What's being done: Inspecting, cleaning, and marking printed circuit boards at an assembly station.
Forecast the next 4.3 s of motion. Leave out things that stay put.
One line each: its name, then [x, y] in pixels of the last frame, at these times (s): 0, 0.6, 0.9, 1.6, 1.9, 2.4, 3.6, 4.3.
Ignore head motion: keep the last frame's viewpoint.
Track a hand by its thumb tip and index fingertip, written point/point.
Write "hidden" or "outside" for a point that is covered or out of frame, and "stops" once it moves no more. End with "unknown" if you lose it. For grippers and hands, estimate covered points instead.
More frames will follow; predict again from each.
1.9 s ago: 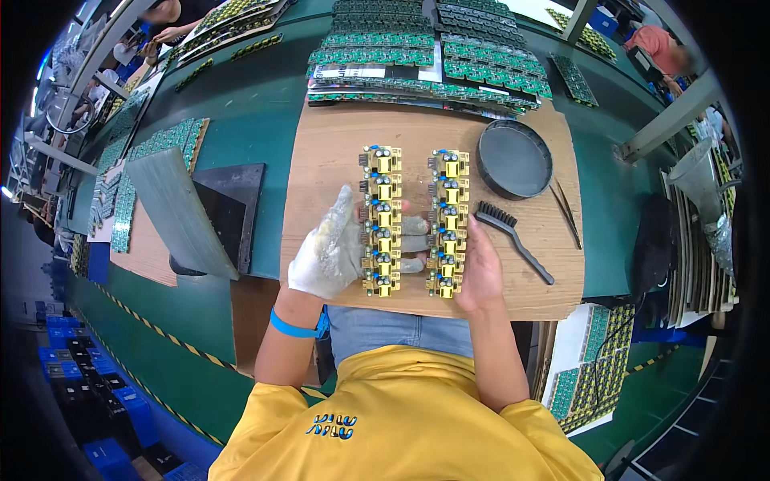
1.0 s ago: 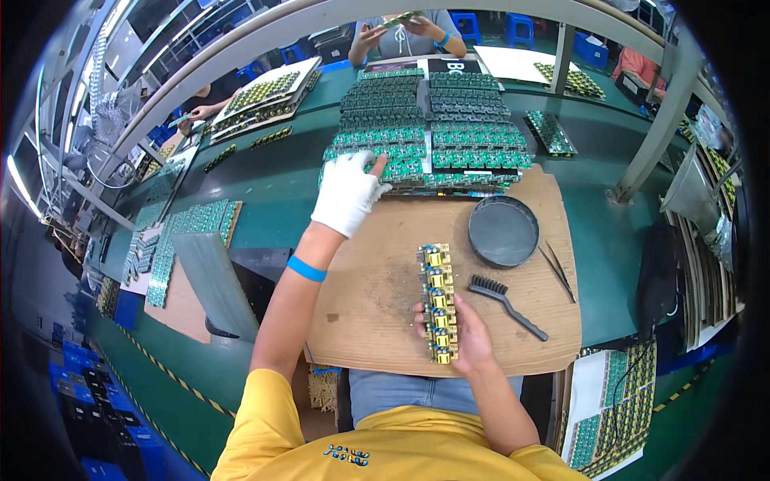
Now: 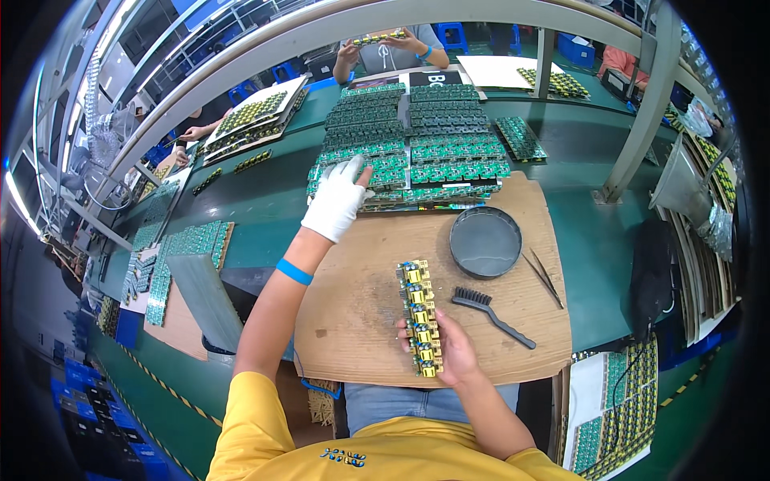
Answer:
narrow circuit board strip: [366, 177] [372, 165] [351, 167] [351, 167] [351, 167] [369, 165] [355, 160] [355, 160]
narrow circuit board strip: [419, 317] [416, 318] [413, 318] [410, 324] [500, 209] [447, 158] [458, 154] [458, 154]
circuit board panel with yellow components: [520, 138] [520, 138] [520, 138] [520, 138] [520, 138] hidden [512, 259] [389, 317]
black cleaning brush: [492, 316] [492, 316] [492, 316] [492, 316] [492, 316] [492, 316] [492, 316] [510, 278]
left hand: [369, 193]/[369, 168] [369, 182]/[364, 156] [467, 180]/[461, 135] [471, 157]/[459, 124] [457, 148]/[448, 116] [371, 169]/[363, 146] [397, 267]/[414, 243] [332, 316]/[355, 306]

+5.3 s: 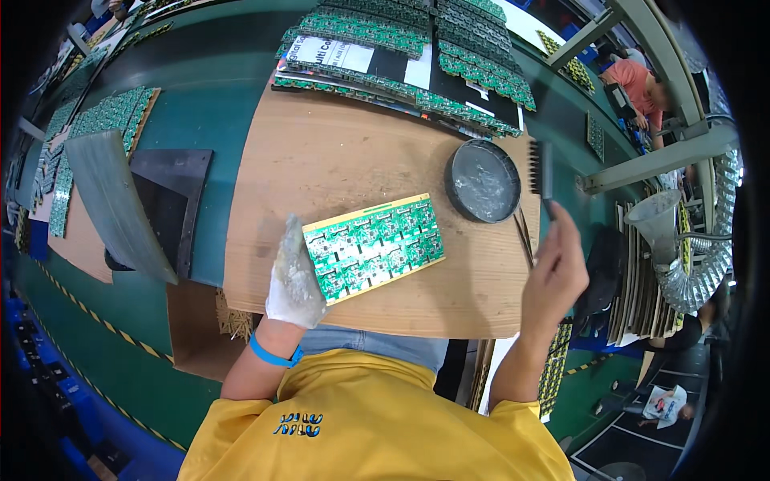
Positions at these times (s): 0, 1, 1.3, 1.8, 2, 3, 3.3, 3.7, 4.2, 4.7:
black cleaning brush: [546, 192] [435, 229] [431, 232] [504, 202] [496, 201] [343, 268] [358, 271] [505, 207] [445, 238] [355, 298]
left hand: [288, 232]/[316, 218] [284, 237]/[331, 213] [293, 236]/[309, 217] [285, 226]/[321, 215] [289, 225]/[325, 214] [293, 230]/[342, 205] [295, 233]/[344, 205] [295, 227]/[324, 213] [291, 221]/[340, 214] [294, 227]/[340, 216]
right hand: [553, 229]/[556, 209] [455, 270]/[450, 242] [429, 291]/[413, 259] [514, 229]/[517, 212] [506, 223]/[509, 207] [404, 297]/[387, 268] [401, 310]/[383, 283] [518, 234]/[519, 218] [464, 281]/[462, 258] [416, 327]/[399, 302]

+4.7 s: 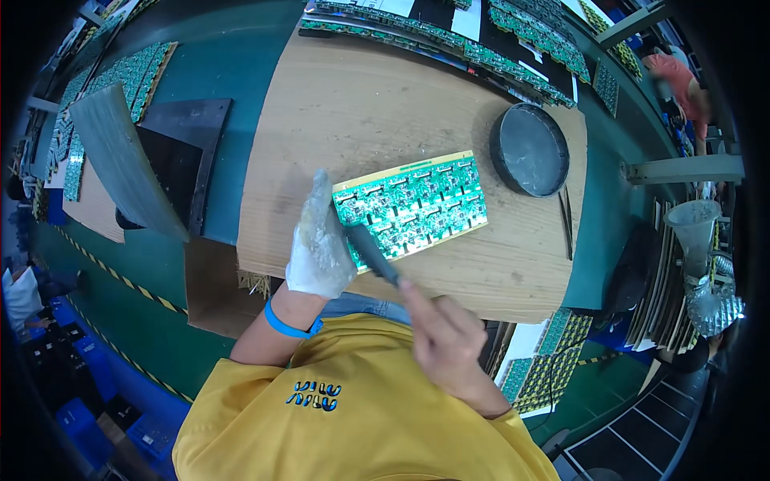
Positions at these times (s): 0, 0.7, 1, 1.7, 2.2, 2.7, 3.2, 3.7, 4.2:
circuit board panel with yellow components: [410, 209] [409, 207] [409, 207] [414, 206] [412, 203] [385, 253] [132, 233] [92, 173] [109, 157]
black cleaning brush: [380, 263] [381, 263] [492, 224] [481, 220] [524, 225] [527, 249] stops
left hand: [317, 181]/[369, 170] [314, 180]/[354, 170] [300, 181]/[357, 168] [317, 182]/[363, 166] [325, 180]/[371, 170] [284, 246]/[366, 221] [121, 236]/[130, 210] [110, 160]/[75, 187] [114, 155]/[87, 163]
right hand: [444, 301]/[429, 272] [434, 312]/[414, 283] [495, 279]/[492, 243] [494, 267]/[492, 235] [523, 264]/[530, 243] [465, 222]/[466, 180] [518, 187]/[526, 143] [577, 86]/[586, 89] [563, 76]/[553, 77]

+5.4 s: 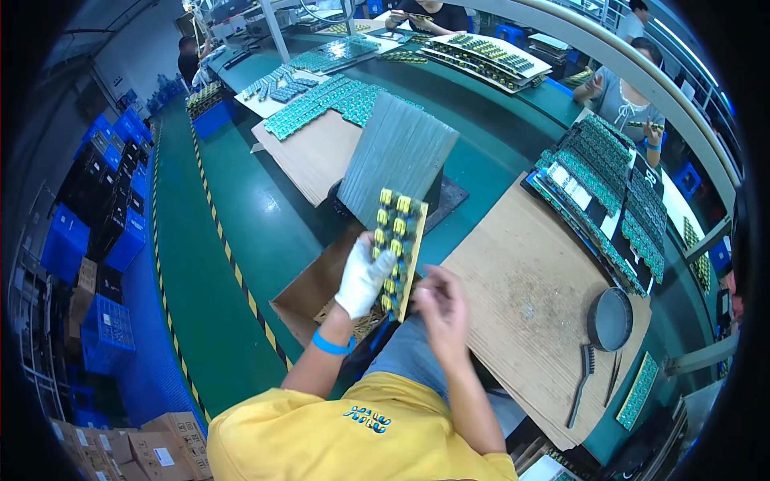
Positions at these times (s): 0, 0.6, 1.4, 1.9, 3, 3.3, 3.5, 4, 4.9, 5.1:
circuit board panel with yellow components: [396, 250] [327, 269] [366, 158] [368, 153] [320, 149] [320, 149] [342, 146] [361, 134] [353, 136] [352, 137]
left hand: [395, 250]/[383, 237] [334, 285]/[300, 270] [379, 171]/[359, 160] [383, 171]/[359, 149] [312, 160]/[297, 131] [320, 155]/[304, 137] [340, 149]/[325, 129] [360, 132]/[366, 119] [336, 219]/[343, 211] [351, 200]/[352, 189]
right hand: [422, 291]/[426, 273] [363, 262]/[367, 250] [421, 268]/[435, 250] [441, 281]/[442, 270] [418, 270]/[416, 263] [429, 269]/[432, 264] [432, 268]/[434, 263] [425, 270]/[425, 266] [427, 271]/[430, 272] [427, 267]/[430, 264]

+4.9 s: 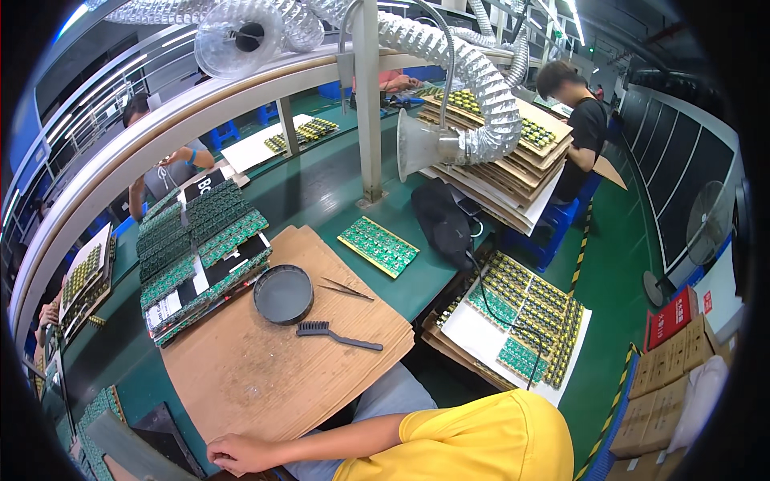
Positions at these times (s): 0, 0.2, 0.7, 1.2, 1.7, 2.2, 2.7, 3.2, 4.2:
circuit board panel with yellow components: [120, 465] [121, 467] [237, 385] [253, 375] [259, 376] [252, 376] [240, 385] stops
narrow circuit board strip: hidden hidden hidden hidden hidden hidden [276, 364] [234, 261] [232, 245]
left hand: outside outside [232, 421]/[225, 405] [218, 399]/[237, 380] [231, 404]/[246, 390] [257, 387]/[252, 390] [243, 387]/[245, 389] [252, 387]/[250, 391] [254, 393]/[254, 397]
right hand: [219, 463]/[220, 460] [215, 463]/[214, 459] [263, 382]/[253, 373] [279, 356]/[260, 367] [282, 358]/[264, 368] [264, 382]/[264, 380] [282, 362]/[282, 369] [253, 254]/[244, 242] [243, 245]/[238, 222]

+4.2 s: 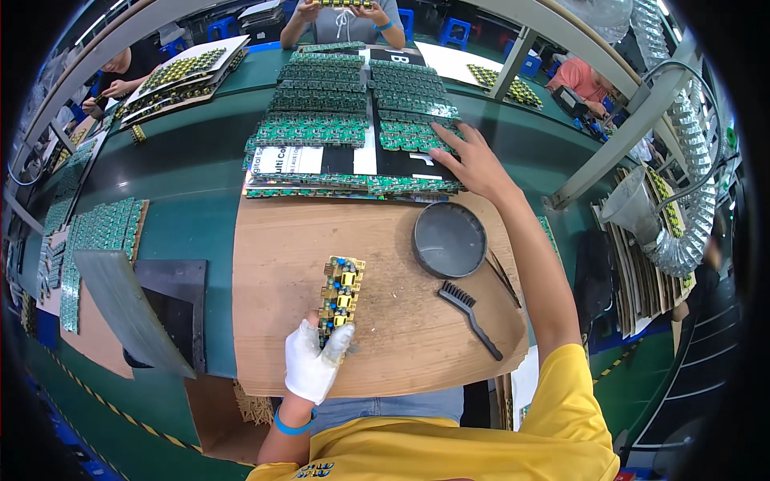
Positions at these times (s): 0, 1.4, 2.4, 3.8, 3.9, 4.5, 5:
circuit board panel with yellow components: [339, 303] [460, 279] [458, 164] [417, 142] [417, 140] [412, 129] [412, 128]
narrow circuit board strip: [419, 143] [414, 123] stops
left hand: [351, 325]/[340, 325] [382, 268]/[401, 231] [367, 236]/[357, 204] [370, 245]/[362, 220] [370, 245]/[364, 218] [369, 246]/[363, 221] [371, 248]/[366, 224]
right hand: [434, 153]/[438, 126] [446, 289]/[446, 239] [458, 157]/[449, 166] [440, 151]/[437, 123] [442, 150]/[439, 123] [437, 138]/[436, 116] [436, 136]/[442, 112]

